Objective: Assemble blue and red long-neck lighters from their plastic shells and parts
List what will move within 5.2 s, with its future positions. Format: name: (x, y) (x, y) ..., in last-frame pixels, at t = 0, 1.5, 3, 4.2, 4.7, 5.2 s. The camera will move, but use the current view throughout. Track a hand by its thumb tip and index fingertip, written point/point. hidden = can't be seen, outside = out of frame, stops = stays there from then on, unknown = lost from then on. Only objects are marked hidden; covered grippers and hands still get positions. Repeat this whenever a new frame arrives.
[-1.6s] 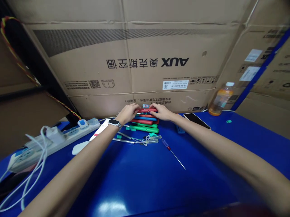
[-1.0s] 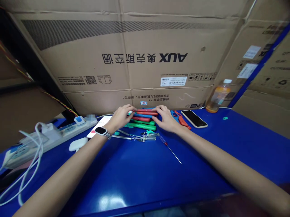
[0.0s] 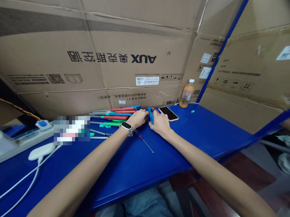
blue lighter shell half: (151, 116) (107, 155) (111, 154) stops
blue lighter shell half: (150, 112) (105, 144) (109, 122) (109, 129) (108, 132) (108, 132)
metal lighter neck with clear fuel tank: (103, 133) (103, 133) (103, 133) (103, 133) (106, 140) (104, 131)
left hand: (145, 118)/(148, 118) (100, 142)/(105, 139) (104, 129)/(104, 127) (105, 134)/(107, 132) (98, 137)/(103, 136) (100, 134)/(103, 132)
right hand: (150, 122)/(153, 115) (123, 133)/(125, 136) (120, 126)/(121, 122) (122, 129)/(120, 125) (120, 143)/(121, 141) (120, 130)/(121, 130)

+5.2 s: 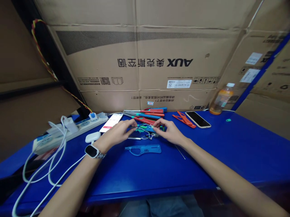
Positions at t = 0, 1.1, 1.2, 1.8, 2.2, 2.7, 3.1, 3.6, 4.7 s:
blue lighter shell half: (146, 128) (146, 128) (146, 128) (148, 128) (152, 129) stops
metal lighter neck with clear fuel tank: (140, 139) (140, 139) (140, 139) (140, 139) (140, 139) (140, 139) (140, 139) (141, 148) (142, 151)
metal lighter neck with clear fuel tank: (142, 127) (144, 129) (144, 129) (145, 130) (141, 126) (137, 130) (138, 133) (140, 138) (140, 138)
left hand: (136, 129)/(137, 128) (140, 132)/(141, 129) (141, 132)/(142, 130) (141, 131)/(141, 131) (138, 126)/(137, 127) (135, 129)/(133, 133) (134, 140)/(134, 143) (141, 149)/(142, 149) (140, 157)/(141, 159)
right hand: (154, 128)/(154, 128) (156, 133)/(155, 131) (156, 134)/(154, 131) (153, 134)/(153, 132) (155, 131)/(155, 130) (154, 131)/(153, 132) (148, 146)/(150, 146) (144, 151)/(145, 151) (151, 155)/(146, 156)

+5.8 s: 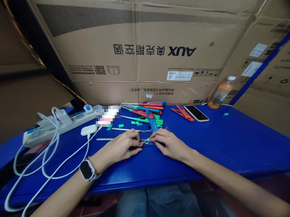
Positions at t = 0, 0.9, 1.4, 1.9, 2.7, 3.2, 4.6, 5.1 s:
blue lighter shell half: (146, 142) (146, 143) (144, 143) (146, 142) (138, 143) stops
metal lighter neck with clear fuel tank: (144, 140) (145, 141) (145, 141) (145, 139) (137, 139) (137, 140) (133, 140) (133, 139)
left hand: (141, 149)/(142, 150) (143, 148)/(147, 144) (143, 148)/(146, 139) (144, 147)/(147, 138) (134, 138)/(134, 140) (133, 139)/(134, 142) (127, 141)/(129, 142) (127, 141)/(128, 143)
right hand: (155, 142)/(151, 145) (155, 147)/(148, 145) (156, 146)/(148, 145) (155, 142)/(150, 142) (144, 139)/(142, 140) (143, 138)/(142, 140) (145, 137)/(144, 139) (145, 137)/(144, 139)

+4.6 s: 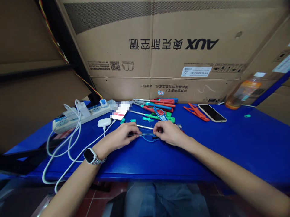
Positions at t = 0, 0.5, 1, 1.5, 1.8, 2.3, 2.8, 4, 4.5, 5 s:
metal lighter neck with clear fuel tank: (145, 135) (144, 134) (144, 134) (145, 134) (145, 134) (146, 133) (146, 133) (149, 134) stops
left hand: (139, 134)/(141, 136) (139, 135)/(140, 137) (138, 133)/(142, 135) (139, 132)/(143, 134) (140, 134)/(142, 136) (140, 133)/(143, 136) (143, 133)/(146, 133) (142, 139)/(146, 136) (145, 139)/(150, 136) (143, 138)/(150, 135)

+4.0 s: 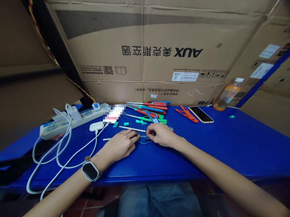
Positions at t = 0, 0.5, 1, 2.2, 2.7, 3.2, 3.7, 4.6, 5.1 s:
blue lighter shell half: (153, 118) (153, 118) (153, 118) (153, 118) (153, 118) (156, 117) (150, 109) (156, 114) (156, 114)
metal lighter neck with clear fuel tank: (142, 137) (144, 137) (144, 136) (136, 137) (137, 138) (140, 135) stops
green plastic lighter trigger: (141, 122) (141, 122) (141, 122) (141, 122) (141, 122) (141, 122) (143, 122) (148, 122) (145, 135)
left hand: (135, 142)/(140, 139) (138, 142)/(143, 139) (136, 141)/(142, 138) (134, 138)/(136, 141) (135, 138)/(136, 140) (135, 134)/(137, 132) (142, 123)/(145, 123) (145, 125)/(147, 124) (143, 132)/(145, 134)
right hand: (150, 136)/(148, 137) (150, 135)/(149, 137) (150, 135)/(149, 137) (151, 135)/(149, 137) (150, 132)/(149, 133) (155, 120)/(153, 120) (154, 119)/(152, 117) (150, 123)/(149, 125) (154, 137)/(150, 136)

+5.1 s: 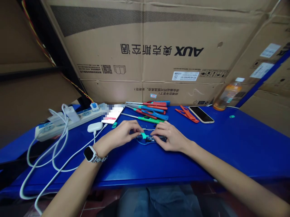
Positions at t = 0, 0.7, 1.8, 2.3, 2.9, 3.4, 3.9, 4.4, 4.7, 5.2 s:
green plastic lighter trigger: (145, 136) (146, 139) (147, 137) (144, 137) (146, 132) (150, 134) (148, 132) (147, 129) stops
left hand: (143, 132)/(145, 134) (141, 137)/(144, 139) (141, 141)/(142, 143) (142, 141)/(142, 144) (142, 141)/(143, 144) (141, 135)/(142, 134) (141, 134)/(141, 137) (144, 133)/(145, 129) (145, 129)/(146, 129) (146, 129)/(145, 131)
right hand: (154, 137)/(150, 137) (154, 141)/(150, 144) (149, 137)/(148, 138) (145, 139)/(144, 137) (148, 133)/(146, 132) (151, 134)/(148, 133) (150, 133)/(148, 133) (149, 128)/(147, 128) (151, 128)/(151, 127) (148, 132)/(146, 129)

